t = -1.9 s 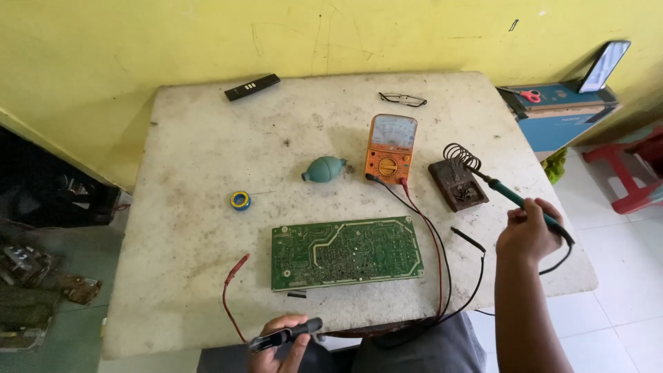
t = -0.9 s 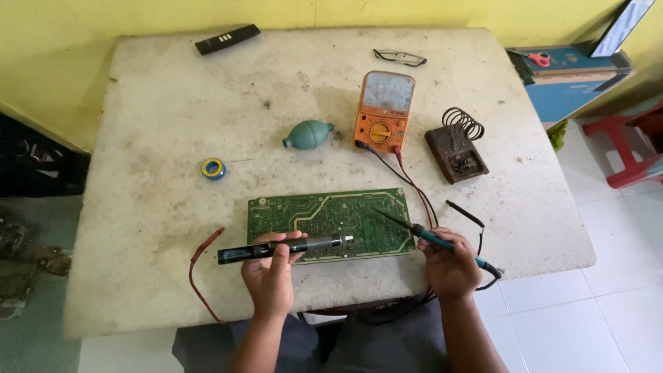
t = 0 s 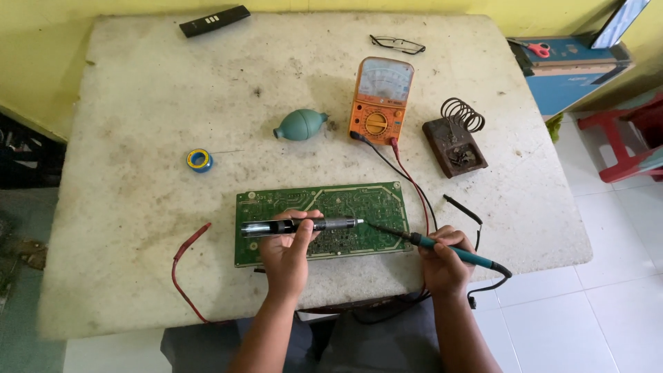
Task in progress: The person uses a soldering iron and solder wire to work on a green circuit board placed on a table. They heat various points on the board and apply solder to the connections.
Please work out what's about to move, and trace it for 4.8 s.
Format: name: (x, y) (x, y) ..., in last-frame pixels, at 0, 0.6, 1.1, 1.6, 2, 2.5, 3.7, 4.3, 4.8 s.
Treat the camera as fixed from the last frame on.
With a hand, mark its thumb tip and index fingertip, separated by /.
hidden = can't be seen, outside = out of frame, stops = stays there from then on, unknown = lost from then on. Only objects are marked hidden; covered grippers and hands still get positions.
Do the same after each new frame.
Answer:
black and silver desoldering pump: (300, 225) (304, 224) (290, 229) (130, 314) (194, 294) (203, 286) (176, 300) (278, 239) (288, 235)
left hand: (309, 223)/(306, 217) (313, 221)/(309, 217) (300, 223)/(301, 221) outside/(149, 323) (160, 311)/(205, 304) (198, 287)/(206, 270) (188, 303)/(186, 289) (282, 236)/(283, 232) (294, 231)/(295, 227)

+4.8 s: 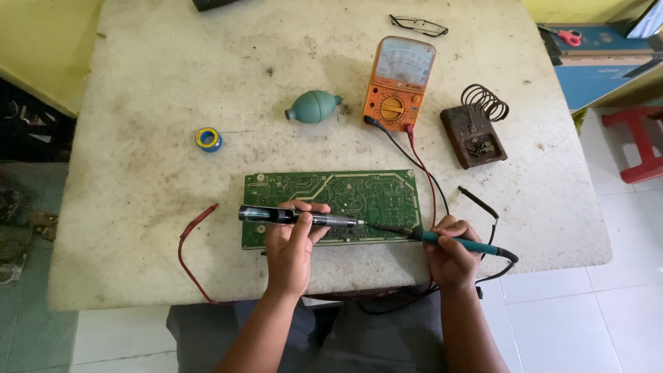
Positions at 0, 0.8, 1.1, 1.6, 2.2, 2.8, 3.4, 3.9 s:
black and silver desoldering pump: (298, 218) (259, 239) (197, 286) (211, 296) (211, 288) (212, 291) (217, 286) (212, 286)
left hand: (305, 214)/(306, 210) (276, 241)/(277, 237) (230, 270)/(224, 278) (243, 274)/(236, 288) (164, 309)/(231, 301) (182, 305)/(224, 289) (210, 289)/(218, 281) (233, 287)/(230, 277)

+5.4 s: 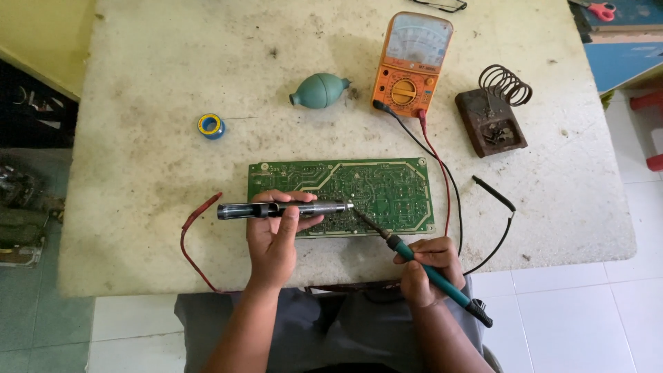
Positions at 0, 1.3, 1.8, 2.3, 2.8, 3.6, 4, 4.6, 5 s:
black and silver desoldering pump: (283, 209) (238, 235) (223, 288) (230, 284) (248, 285) (215, 269) (244, 241) (289, 215) (280, 214)
left hand: (293, 211)/(289, 201) (250, 234)/(247, 224) (188, 318)/(244, 299) (199, 302)/(255, 284) (249, 287)/(246, 270) (236, 272)/(238, 257) (253, 247)/(253, 231) (303, 217)/(301, 205) (296, 215)/(294, 206)
right hand: (414, 259)/(416, 262) (421, 258)/(422, 258) (426, 255)/(427, 252) (426, 254)/(427, 251) (426, 255)/(426, 250) (429, 257)/(428, 254) (428, 257)/(427, 254) (427, 256)/(435, 259) (427, 255)/(434, 258)

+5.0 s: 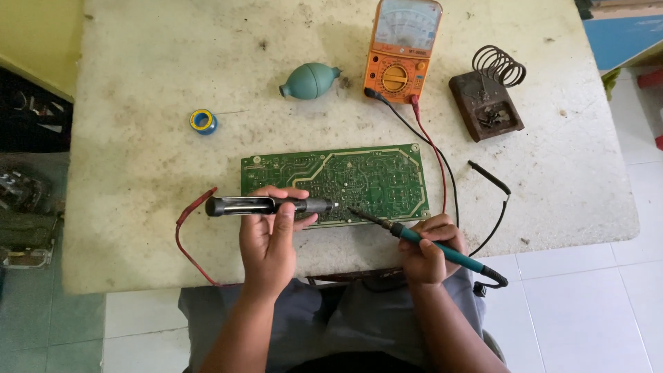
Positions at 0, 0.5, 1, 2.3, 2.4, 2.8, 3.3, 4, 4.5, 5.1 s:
teal soldering iron: (422, 242) (423, 241) (423, 240) (428, 238) (427, 237) (429, 238) (443, 257) stops
black and silver desoldering pump: (270, 206) (197, 267) (204, 253) (207, 265) (212, 263) (216, 276) (249, 275) (289, 245) (293, 240) (296, 241)
left hand: (285, 207)/(284, 198) (216, 264)/(208, 249) (214, 248)/(148, 257) (212, 251)/(175, 250) (228, 261)/(218, 245) (242, 278)/(227, 261) (261, 283)/(254, 262) (303, 251)/(296, 237) (309, 245)/(302, 232) (309, 244)/(304, 232)
right hand: (422, 243)/(429, 246) (425, 242)/(423, 239) (426, 244)/(425, 241) (432, 240)/(430, 237) (432, 240)/(430, 237) (434, 240)/(432, 238) (452, 265)/(445, 249) (438, 259)/(447, 258) stops

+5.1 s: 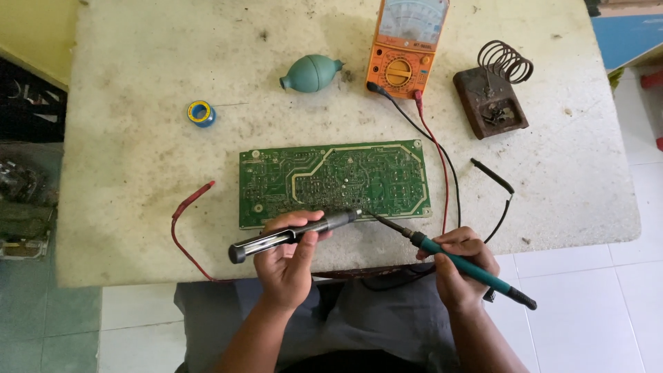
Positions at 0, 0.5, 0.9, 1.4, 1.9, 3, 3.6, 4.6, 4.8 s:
teal soldering iron: (444, 255) (459, 249) (414, 269) (427, 264) (434, 263) (356, 250) (356, 236) stops
black and silver desoldering pump: (296, 234) (203, 263) (175, 329) hidden hidden (245, 267) (230, 260) (225, 220) (225, 218)
left hand: (310, 237)/(305, 225) (220, 259)/(214, 250) (198, 325)/(211, 323) unknown
right hand: (437, 253)/(445, 253) (458, 250)/(461, 247) (415, 270)/(415, 267) (428, 267)/(429, 260) (438, 268)/(438, 260) (355, 251)/(358, 247) (352, 241)/(353, 235) (342, 234)/(351, 235) (340, 232)/(349, 232)

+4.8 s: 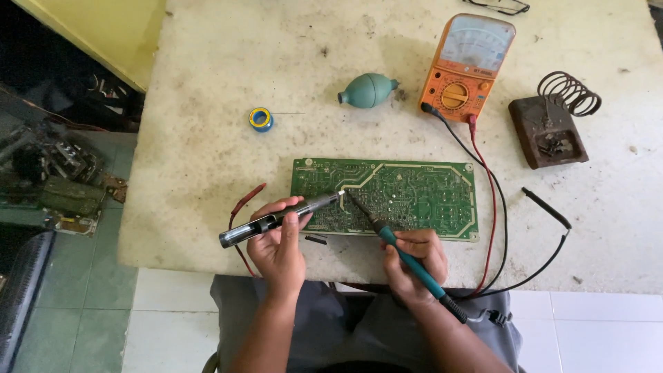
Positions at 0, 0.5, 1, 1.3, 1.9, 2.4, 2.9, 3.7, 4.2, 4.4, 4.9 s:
black and silver desoldering pump: (281, 218) (282, 216) (254, 238) (233, 275) (264, 272) (266, 270) (257, 263) (241, 250) (275, 222) stops
left hand: (291, 215)/(283, 207) (293, 212)/(286, 205) (263, 235)/(259, 227) (240, 274)/(242, 265) (232, 299)/(281, 283) (263, 275)/(268, 253) (254, 265)/(259, 250) (261, 248)/(255, 240) (289, 217)/(281, 214) (292, 216)/(283, 215) (294, 215)/(287, 213)
right hand: (387, 244)/(396, 245) (386, 243)/(394, 245) (393, 245)/(400, 246) (396, 248)/(402, 248) (398, 248)/(403, 250) (400, 248)/(404, 250) (401, 249)/(406, 251) (399, 243)/(405, 249) (397, 244)/(403, 248) (395, 243)/(403, 247) (382, 248)/(392, 252)

